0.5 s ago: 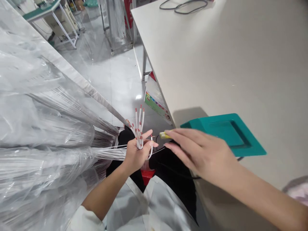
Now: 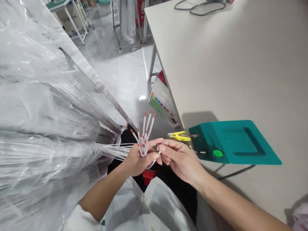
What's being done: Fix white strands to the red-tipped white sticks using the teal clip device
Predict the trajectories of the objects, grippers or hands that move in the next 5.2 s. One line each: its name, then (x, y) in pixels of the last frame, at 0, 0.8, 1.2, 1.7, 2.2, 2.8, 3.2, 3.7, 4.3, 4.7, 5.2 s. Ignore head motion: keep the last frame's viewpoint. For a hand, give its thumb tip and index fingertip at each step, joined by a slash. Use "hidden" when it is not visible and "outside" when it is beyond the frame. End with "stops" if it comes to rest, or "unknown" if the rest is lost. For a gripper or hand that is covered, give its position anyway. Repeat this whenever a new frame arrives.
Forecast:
bunch of red-tipped white sticks: (144, 139) (139, 137) (117, 132) (132, 132) (137, 135) (137, 135) (132, 135) (133, 135) (133, 137) (130, 137) (128, 137)
left hand: (159, 153)/(161, 139) (154, 143)/(158, 146) (134, 130)/(136, 127) (149, 140)/(150, 138) (154, 145)/(153, 146) (152, 145)/(152, 151) (151, 147)/(151, 151) (151, 144)/(151, 149) (152, 145)/(152, 149) (149, 144)/(147, 146) (149, 144)/(147, 146)
right hand: (160, 145)/(159, 151) (157, 139)/(158, 150) (157, 142)/(154, 147) (159, 142)/(154, 141) (157, 141)/(154, 144) (158, 144)/(154, 138) (154, 146)/(152, 148) (155, 144)/(153, 145) (159, 145)/(154, 143) (164, 146)/(157, 144) (159, 149)/(154, 153)

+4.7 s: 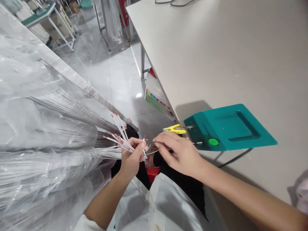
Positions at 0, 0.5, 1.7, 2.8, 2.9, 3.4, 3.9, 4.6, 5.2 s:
bunch of red-tipped white sticks: (125, 139) (123, 140) (128, 138) (135, 141) (136, 141) (134, 142) (136, 138) (148, 128) (152, 129)
left hand: (144, 143)/(143, 145) (144, 143)/(142, 145) (146, 146)/(146, 147) (152, 149)/(152, 150) (150, 149)/(152, 150) (151, 149)/(151, 151) (155, 147)/(154, 144) (164, 135)/(161, 126) (166, 137)/(162, 127)
right hand: (158, 143)/(152, 142) (154, 147)/(150, 152) (153, 144)/(148, 142) (155, 146)/(150, 148) (155, 146)/(152, 149) (158, 149)/(159, 152) (175, 145)/(171, 147) (183, 127)/(185, 133) (179, 132)/(173, 119)

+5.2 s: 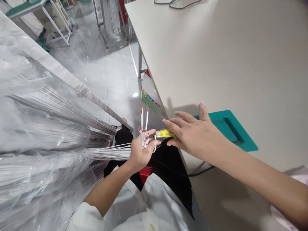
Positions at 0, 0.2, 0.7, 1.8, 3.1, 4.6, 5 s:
bunch of red-tipped white sticks: (144, 132) (140, 133) (125, 138) (135, 136) (123, 140) (119, 141) (125, 141)
left hand: (157, 141)/(154, 130) (155, 141)/(152, 132) (143, 150)/(147, 137) (145, 152)/(142, 159) (140, 145)/(140, 145) (136, 145)/(138, 147) (141, 151)/(141, 159)
right hand: (170, 135)/(165, 123) (165, 139)/(166, 121) (146, 150)/(143, 152) (139, 147)/(137, 151) (143, 143)/(138, 143) (148, 140)/(147, 143) (144, 149)/(141, 154)

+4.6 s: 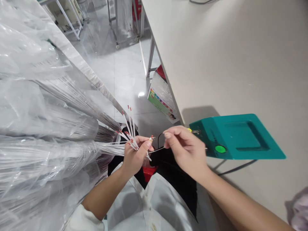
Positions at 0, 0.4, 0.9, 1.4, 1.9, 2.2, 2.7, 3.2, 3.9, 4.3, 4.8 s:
bunch of red-tipped white sticks: (131, 135) (138, 136) (133, 135) (136, 137) (136, 137) (130, 137) (135, 137) (132, 136) (131, 137) (140, 138) (152, 143)
left hand: (150, 141)/(151, 143) (155, 147)/(154, 155) (152, 143)/(153, 146) (153, 143)/(154, 148) (154, 144)/(155, 149) (149, 143)/(151, 145) (153, 145)/(155, 152) (150, 143)/(153, 145) (149, 144)/(153, 147) (153, 147)/(156, 149) (148, 149)/(153, 148)
right hand: (164, 136)/(162, 139) (160, 145)/(156, 149) (156, 142)/(154, 143) (158, 144)/(155, 142) (160, 140)/(158, 143) (159, 142)/(158, 150) (157, 142)/(152, 146) (164, 142)/(158, 140) (158, 140)/(155, 136) (157, 145)/(154, 142) (157, 144)/(158, 146)

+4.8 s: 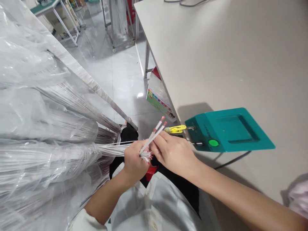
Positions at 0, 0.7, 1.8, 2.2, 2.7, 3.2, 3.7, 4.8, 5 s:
bunch of red-tipped white sticks: (150, 141) (138, 136) (152, 126) (157, 126) (148, 128) (143, 135) (136, 129) (134, 130) (141, 132)
left hand: (146, 148)/(150, 146) (153, 145)/(154, 146) (167, 135)/(163, 124) (169, 136)/(165, 125) (162, 136)/(158, 126) (161, 150)/(160, 134) (150, 138)/(152, 134) (152, 139)/(153, 140) (155, 143)/(156, 148)
right hand: (154, 141)/(155, 144) (156, 142)/(152, 141) (191, 125)/(185, 136) (183, 129)/(178, 126) (175, 139)/(175, 118) (159, 144)/(157, 147) (154, 138)/(148, 134) (154, 139)/(152, 137) (158, 141)/(156, 144)

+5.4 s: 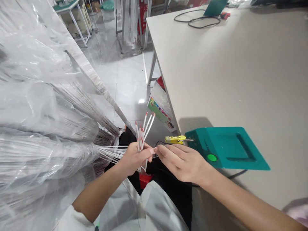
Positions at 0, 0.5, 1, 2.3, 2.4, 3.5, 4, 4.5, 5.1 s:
bunch of red-tipped white sticks: (141, 137) (141, 137) (132, 140) (142, 147) (142, 148) (146, 147) (150, 166) (150, 150) (150, 134)
left hand: (155, 150)/(151, 159) (156, 151)/(153, 154) (151, 151)/(151, 153) (152, 150)/(153, 149) (152, 151)/(153, 151) (153, 152)/(157, 151) (152, 154)/(157, 151) unknown
right hand: (163, 156)/(156, 158) (161, 148)/(154, 148) (152, 147)/(151, 149) (164, 144)/(157, 147) (162, 145)/(156, 149) (163, 150)/(158, 149) (161, 151)/(161, 155) (167, 151)/(162, 151) (189, 138)/(180, 138)

